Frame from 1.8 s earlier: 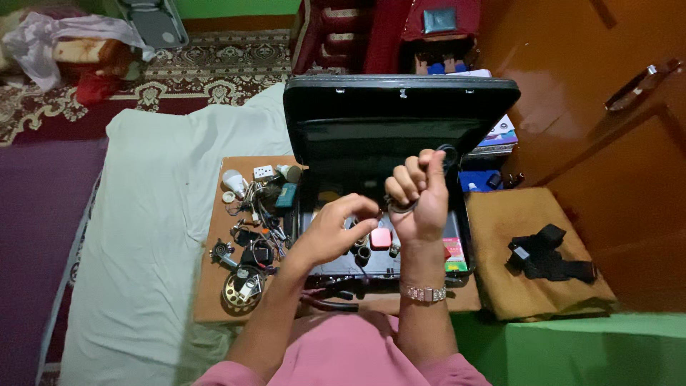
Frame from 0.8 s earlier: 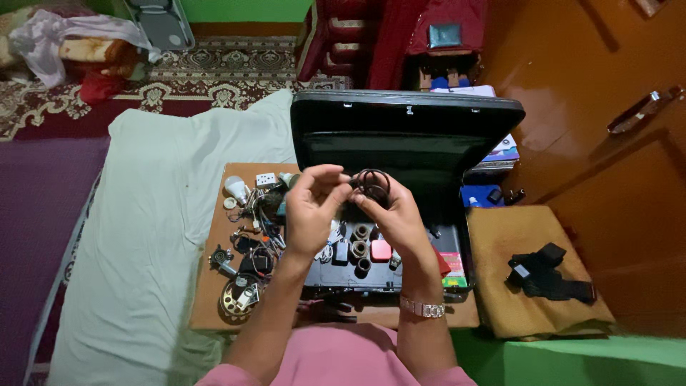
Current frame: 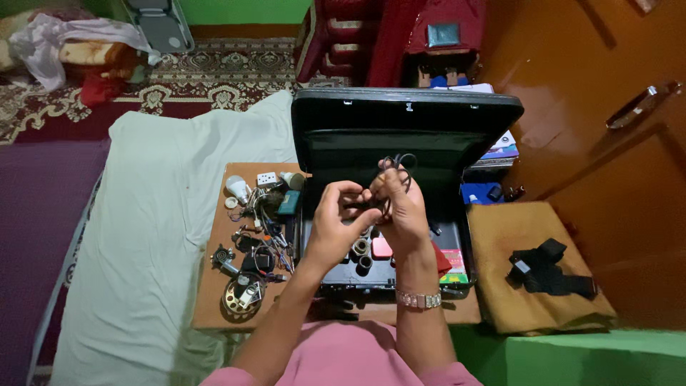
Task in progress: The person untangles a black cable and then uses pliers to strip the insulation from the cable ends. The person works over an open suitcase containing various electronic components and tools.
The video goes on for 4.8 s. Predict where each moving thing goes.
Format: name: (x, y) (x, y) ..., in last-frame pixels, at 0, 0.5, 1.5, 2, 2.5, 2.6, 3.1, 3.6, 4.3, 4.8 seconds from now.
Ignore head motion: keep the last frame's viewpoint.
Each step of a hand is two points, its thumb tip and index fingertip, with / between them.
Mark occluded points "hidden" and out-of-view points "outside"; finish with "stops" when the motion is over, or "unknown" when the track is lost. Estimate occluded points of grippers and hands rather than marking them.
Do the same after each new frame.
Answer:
black cable: (392, 182) (401, 184) (380, 201) (381, 205) (381, 199) (378, 199) (362, 226) (348, 229) (352, 237) (355, 238)
left hand: (377, 210)/(361, 188) (378, 207)/(372, 188) (369, 208)/(384, 206) (363, 206)/(377, 210) (366, 216)/(372, 217) (362, 216)/(363, 224) (343, 232)/(343, 242) (336, 234)/(339, 231) (334, 236)/(337, 234) (350, 258)/(337, 239)
right hand: (387, 173)/(379, 168) (406, 166)/(390, 171) (390, 183)/(363, 190) (385, 199)/(366, 212) (364, 203)/(364, 204) (358, 213)/(363, 194) (347, 239)/(353, 217) (345, 228)/(340, 218) (344, 243)/(343, 230) (353, 241)/(345, 233)

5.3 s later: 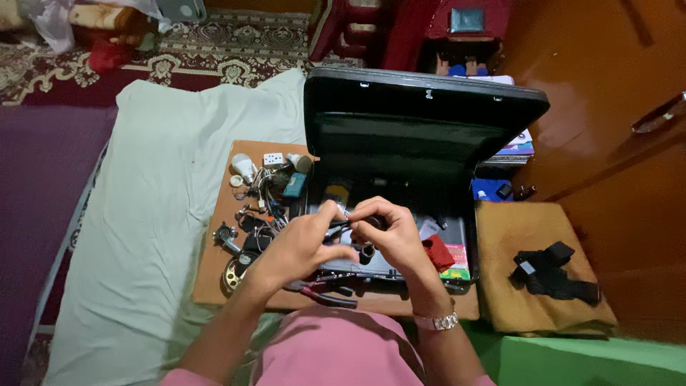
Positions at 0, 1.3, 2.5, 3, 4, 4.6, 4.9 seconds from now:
black cable: (359, 224) (330, 221) (284, 237) (332, 207) (352, 191) (354, 192) (348, 195)
short blue wire: hidden hidden (258, 219) (306, 204) (339, 201) (343, 200) (341, 206)
left hand: (357, 254)/(339, 219) (318, 215)/(323, 211) (254, 212)/(251, 210) (308, 209)/(307, 203) (334, 195)/(330, 194) (340, 204)/(335, 201) (340, 206)/(344, 208)
right hand: (356, 224)/(353, 219) (325, 225)/(325, 214) (287, 233)/(291, 232) (318, 215)/(325, 208) (339, 211)/(362, 188) (344, 205)/(347, 200) (345, 212)/(346, 210)

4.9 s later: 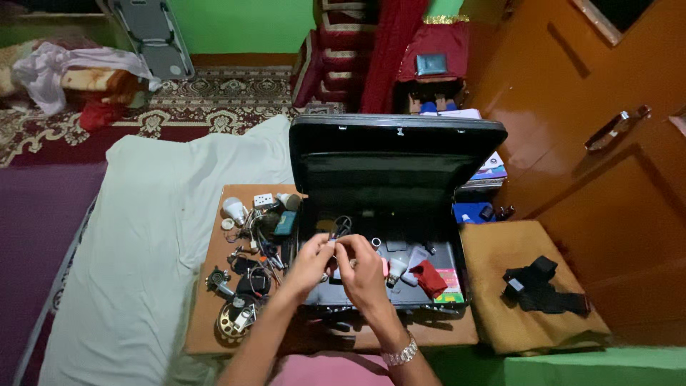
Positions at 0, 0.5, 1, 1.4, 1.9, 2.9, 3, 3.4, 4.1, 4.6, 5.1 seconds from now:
black cable: (340, 229) (329, 238) (334, 248) (328, 243) (337, 254) (334, 259) (336, 261) (340, 264) (336, 262) (342, 272) (352, 258)
short blue wire: (333, 241) (337, 247) (344, 252) (340, 254) (348, 260) (344, 262) (346, 265) (353, 260) (349, 263) (347, 271) (357, 265)
left hand: (333, 241)/(337, 243) (338, 247)/(337, 246) (342, 251)/(337, 248) (339, 250)/(337, 248) (349, 260)/(348, 258) (344, 267)/(345, 264) (345, 270)/(346, 264) (342, 265)/(348, 251) (327, 246)/(337, 278) (342, 262)/(347, 273) (353, 273)/(355, 256)
right hand: (338, 246)/(339, 244) (346, 257)/(343, 246) (349, 251)/(347, 250) (342, 264)/(345, 248) (351, 265)/(355, 266) (347, 271)/(349, 266) (349, 270)/(351, 264) (362, 258)/(363, 273) (352, 264)/(356, 265) (353, 275)/(361, 280) (367, 265)/(368, 279)

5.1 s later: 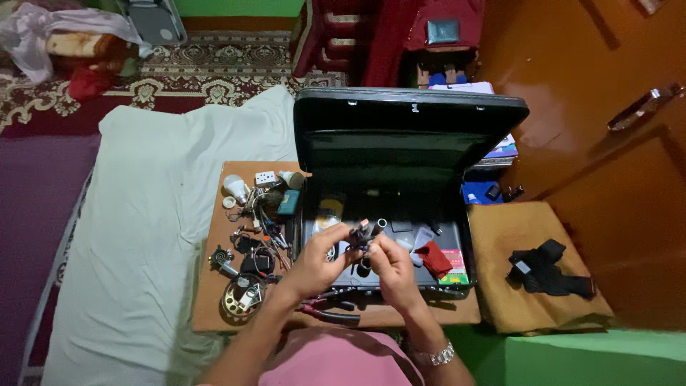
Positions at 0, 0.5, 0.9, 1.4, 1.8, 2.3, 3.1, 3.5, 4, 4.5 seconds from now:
black cable: (358, 239) (353, 238) (327, 225) (271, 211) (262, 231) (281, 233) (268, 212) (299, 192) (325, 197) (331, 205)
pliers with pink and black handles: (317, 311) (317, 311) (317, 311) (317, 311) (317, 311) (305, 309) (337, 289) (377, 226) (370, 238) (353, 247)
short blue wire: (362, 247) (358, 246) (338, 236) (286, 221) (277, 235) (291, 239) (283, 221) (316, 202) (337, 209) (340, 214)
left hand: (359, 255)/(361, 237) (354, 252)/(356, 237) (333, 241)/(331, 233) (283, 224)/(282, 218) (274, 237)/(271, 235) (291, 240)/(289, 239) (279, 226)/(279, 221) (309, 208)/(313, 193) (329, 215)/(333, 204) (333, 220)/(337, 215)
right hand: (372, 246)/(373, 260) (368, 245)/(364, 257) (348, 244)/(342, 260) (331, 301)/(330, 289) (324, 328)/(315, 293) (325, 326)/(325, 308) (328, 304)/(330, 300) (385, 235)/(378, 207) (376, 258)/(364, 225) (350, 276)/(342, 260)

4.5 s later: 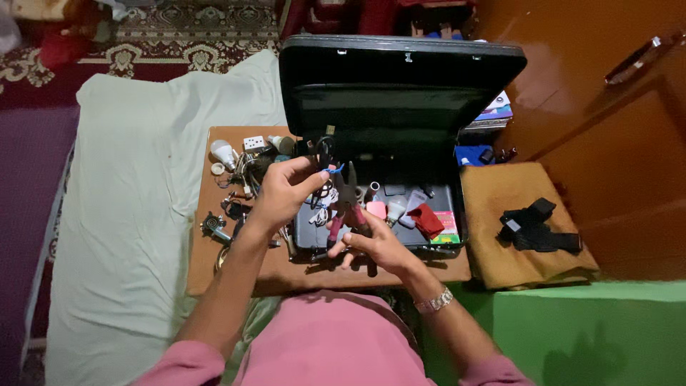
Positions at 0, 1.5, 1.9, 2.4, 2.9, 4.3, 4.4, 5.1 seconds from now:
black cable: (324, 161) (327, 180) (327, 167) (317, 147) (340, 149) (353, 178) (352, 172) (353, 202)
pliers with pink and black handles: (347, 206) (373, 203) (374, 202) (373, 199) (406, 171) (373, 185) (372, 182) (384, 203)
short blue wire: (333, 170) (333, 181) (337, 178) (339, 148) (350, 155) hidden hidden (363, 194)
left hand: (325, 176)/(330, 172) (314, 166)/(322, 174) (332, 185)/(336, 148) (332, 159)/(331, 121) (342, 163)/(346, 133) (354, 179)/(362, 172) (354, 177)/(361, 167) (341, 193)/(362, 200)
right hand: (345, 234)/(337, 219) (378, 215)/(386, 199) (379, 210)/(385, 206) (360, 223)/(364, 235) (396, 183)/(392, 170) (356, 204)/(362, 201) (349, 209)/(356, 207) (370, 202)/(374, 192)

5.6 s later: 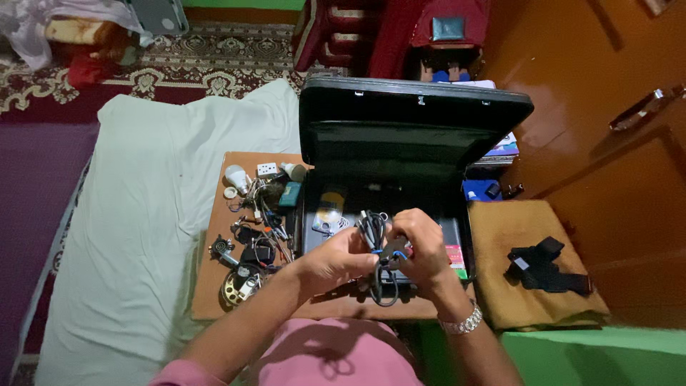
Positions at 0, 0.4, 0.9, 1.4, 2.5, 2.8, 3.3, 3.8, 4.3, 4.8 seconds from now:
black cable: (377, 253) (366, 238) (363, 221) (369, 200) (385, 218) (374, 211) (370, 225) (366, 216) (350, 196) (336, 179)
pliers with pink and black handles: (400, 250) (398, 248) (378, 230) (368, 224) (404, 232) (398, 228) (386, 229) (372, 243) (367, 255) (368, 243)
short blue wire: (384, 253) (385, 244) hidden hidden (395, 224) (396, 219) hidden hidden hidden (350, 189)
left hand: (375, 261)/(391, 236) (379, 260)/(381, 243) (360, 217)/(360, 213) (359, 197)/(352, 188) (396, 248)/(401, 236) (394, 240)/(387, 219) (368, 221)/(374, 209) (355, 223)/(360, 218) (343, 229)/(346, 224) (343, 197)/(331, 185)
right hand: (386, 232)/(394, 229) (381, 242)/(391, 232) (363, 237)/(369, 234) (350, 242)/(358, 243) (385, 226)/(395, 217) (381, 229)/(386, 229) (365, 242)/(368, 237) (351, 255)/(358, 257) (350, 275)/(350, 267) (375, 274)/(349, 249)

